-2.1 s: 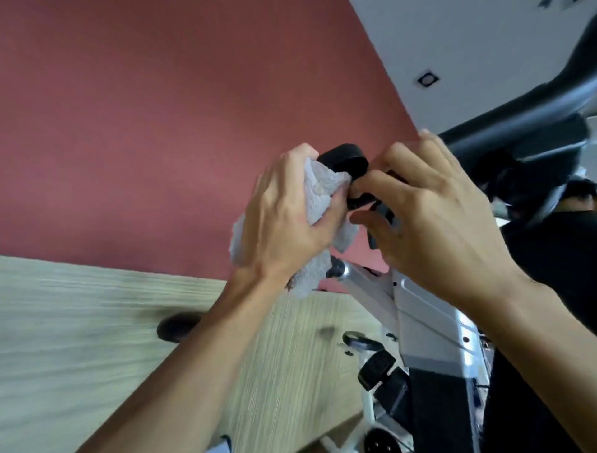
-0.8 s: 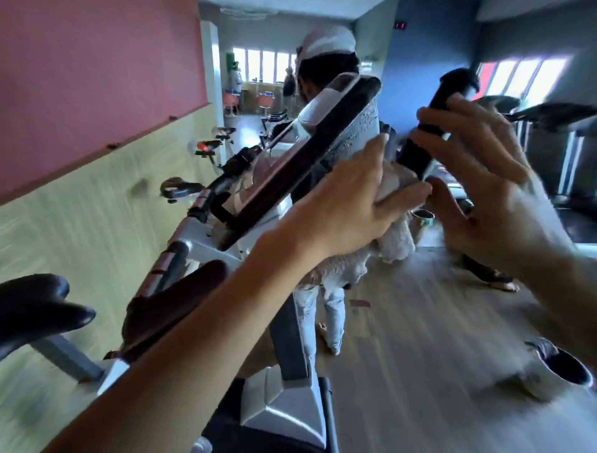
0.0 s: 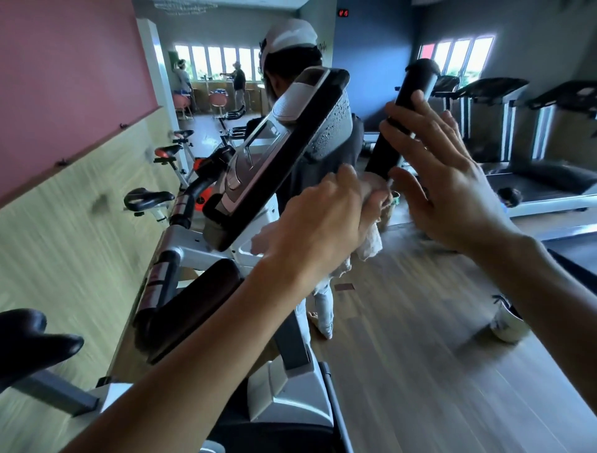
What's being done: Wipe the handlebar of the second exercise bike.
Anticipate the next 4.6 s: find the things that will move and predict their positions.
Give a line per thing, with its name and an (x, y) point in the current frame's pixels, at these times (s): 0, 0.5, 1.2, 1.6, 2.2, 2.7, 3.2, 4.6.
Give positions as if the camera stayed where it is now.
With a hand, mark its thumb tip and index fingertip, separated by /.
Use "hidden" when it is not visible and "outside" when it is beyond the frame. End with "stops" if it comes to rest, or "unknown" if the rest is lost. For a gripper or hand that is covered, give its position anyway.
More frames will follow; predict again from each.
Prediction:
light grey cleaning cloth: (345, 229) (336, 243) (321, 251) (308, 261) (291, 244) (224, 307) (226, 307) (131, 327)
left hand: (386, 192)/(354, 189) (364, 201)/(359, 207) (358, 198)/(341, 204) (341, 230)/(316, 189) (316, 203)/(310, 205) (242, 272)/(241, 229) (243, 266)/(237, 221) (132, 291)/(147, 273)
right hand: (395, 167)/(392, 128) (394, 170)/(385, 135) (395, 174)/(372, 150) (361, 197)/(354, 174) (381, 224)/(350, 170) (313, 238)/(324, 198) (306, 276)/(310, 215) (208, 271)/(228, 226)

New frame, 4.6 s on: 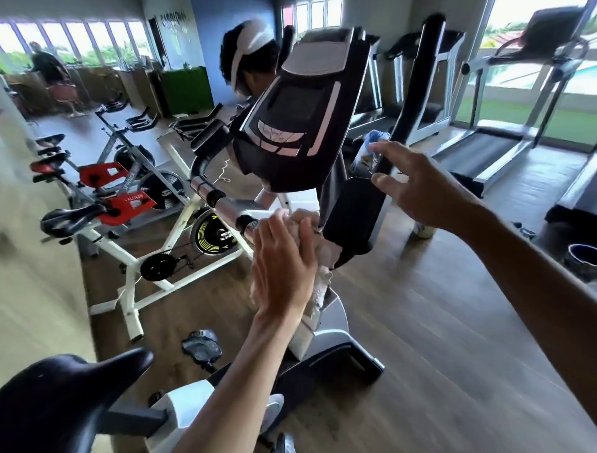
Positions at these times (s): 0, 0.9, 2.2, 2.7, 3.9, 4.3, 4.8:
light grey cleaning cloth: (303, 252) (307, 259) (287, 253) (292, 256) (299, 259) (293, 263) (265, 239)
left hand: (307, 219)/(285, 215) (325, 263)/(315, 234) (302, 249)/(303, 220) (314, 246)/(313, 243) (317, 269)/(310, 243) (308, 266)/(303, 237) (285, 238)/(286, 233)
right hand: (370, 178)/(364, 148) (328, 191)/(336, 181) (327, 195)/(339, 181) (331, 195)/(343, 179) (333, 196)/(340, 183) stops

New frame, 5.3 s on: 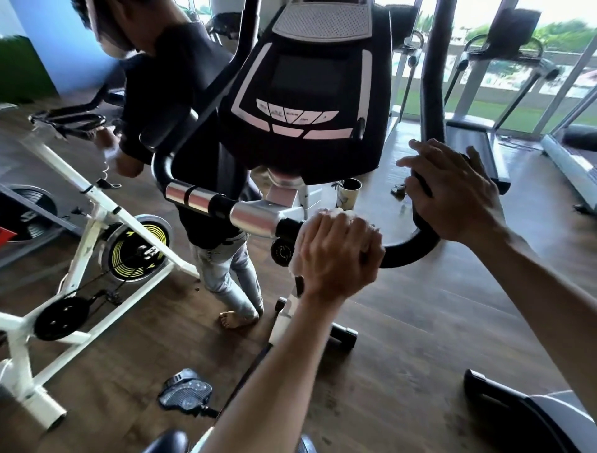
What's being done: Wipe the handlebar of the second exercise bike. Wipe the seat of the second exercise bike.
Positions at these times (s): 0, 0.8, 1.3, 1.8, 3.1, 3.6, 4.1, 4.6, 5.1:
light grey cleaning cloth: (328, 235) (297, 235) (301, 232) (306, 238) (387, 296) (319, 444) outside outside outside
left hand: (375, 232)/(365, 229) (343, 215)/(329, 230) (341, 222)/(324, 230) (351, 228)/(339, 231) (429, 256)/(379, 260) outside/(277, 447) outside outside outside
right hand: (411, 176)/(401, 162) (401, 195)/(424, 144) (385, 219)/(396, 182) (383, 222)/(371, 209) (404, 307)/(384, 304) (336, 414)/(328, 418) outside outside outside

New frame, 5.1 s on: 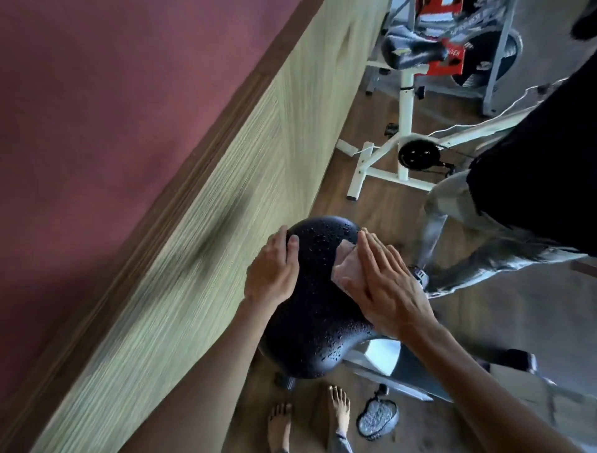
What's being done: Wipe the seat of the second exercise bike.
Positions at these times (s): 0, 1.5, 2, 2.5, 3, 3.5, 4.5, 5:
light grey cleaning cloth: (354, 269) (340, 258) (335, 245) (323, 247) (305, 256) (306, 252) (302, 273) (296, 295)
left hand: (294, 236)/(287, 225) (280, 235)/(281, 223) (274, 233)/(276, 224) (253, 238)/(259, 229) (260, 233)/(257, 227) (309, 222)/(291, 233) (316, 245)/(297, 223) (313, 268)/(302, 234)
right hand: (345, 273)/(364, 232) (332, 263)/(337, 226) (324, 255)/(328, 219) (304, 253)/(303, 222) (295, 238)/(281, 218) (343, 229)/(333, 216) (336, 253)/(336, 223) (340, 250)/(338, 224)

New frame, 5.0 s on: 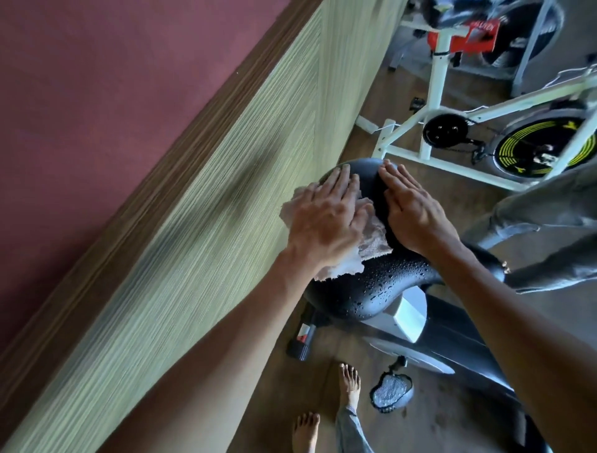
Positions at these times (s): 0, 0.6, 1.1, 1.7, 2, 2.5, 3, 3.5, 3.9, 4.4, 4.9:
light grey cleaning cloth: (340, 234) (338, 223) (353, 228) (346, 213) (348, 238) (373, 269) (371, 265) (390, 263) (401, 262) (436, 259) (458, 262)
left hand: (362, 202)/(349, 169) (346, 211)/(316, 179) (359, 222)/(339, 183) (349, 203)/(326, 171) (357, 221)/(339, 186) (388, 261)/(349, 222) (327, 211)/(330, 196) (333, 218)/(325, 192) (336, 220)/(325, 193) (334, 223)/(326, 194) (336, 226)/(325, 196)
right hand: (389, 189)/(385, 164) (387, 190)/(382, 166) (390, 190)/(385, 164) (389, 189)/(384, 164) (390, 189)/(385, 164) (397, 182)/(385, 168) (335, 284)/(349, 242) (368, 280)/(373, 238) (381, 278)/(387, 236) (409, 261)/(425, 224) (416, 260)/(437, 226)

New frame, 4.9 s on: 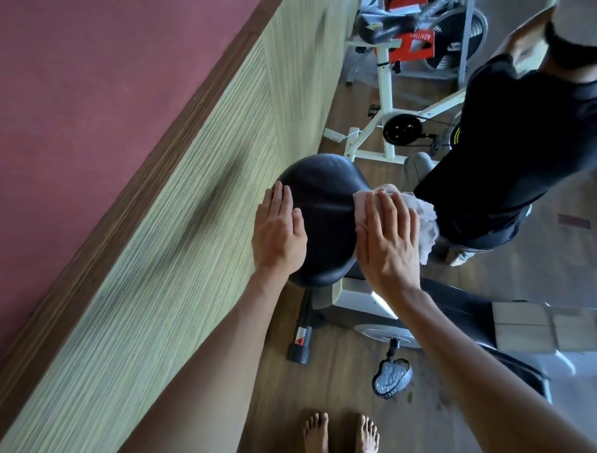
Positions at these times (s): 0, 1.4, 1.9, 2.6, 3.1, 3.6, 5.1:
light grey cleaning cloth: (396, 222) (368, 202) (332, 186) (368, 204) (383, 233) (426, 242) (359, 274)
left hand: (293, 208)/(283, 187) (297, 212)/(276, 192) (294, 214)/(276, 192) (290, 212)/(278, 195) (307, 218)/(310, 227) (326, 254)/(332, 231) (328, 287)/(334, 239)
right hand: (364, 226)/(375, 196) (344, 215)/(339, 186) (319, 199)/(302, 176) (359, 215)/(339, 192) (357, 240)/(348, 203) (404, 243)/(394, 216) (340, 283)/(326, 248)

